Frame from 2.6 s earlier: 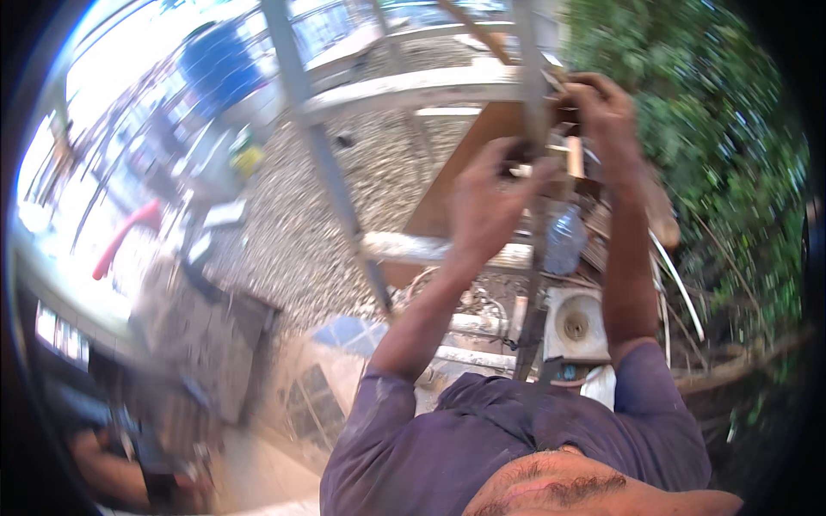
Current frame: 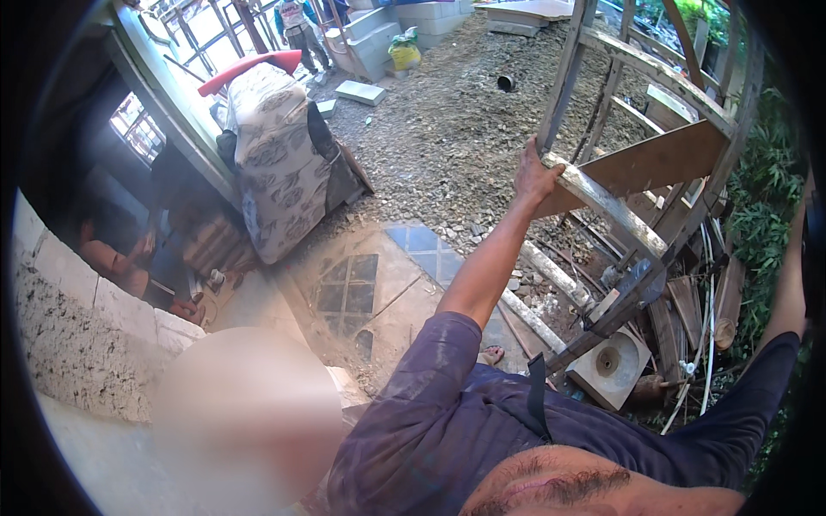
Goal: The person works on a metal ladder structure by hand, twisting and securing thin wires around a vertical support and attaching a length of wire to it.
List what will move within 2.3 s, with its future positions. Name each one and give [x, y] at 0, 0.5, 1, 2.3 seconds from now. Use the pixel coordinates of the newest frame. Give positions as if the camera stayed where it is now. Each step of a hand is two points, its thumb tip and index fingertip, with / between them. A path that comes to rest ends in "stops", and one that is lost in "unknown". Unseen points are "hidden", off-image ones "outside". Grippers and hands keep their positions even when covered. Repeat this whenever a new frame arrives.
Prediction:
length of thin wire: hidden hidden [572, 249] [312, 232]
left hand: [563, 168]/[530, 133] [553, 169]/[512, 138] [554, 252]/[562, 250] [291, 251]/[296, 254]

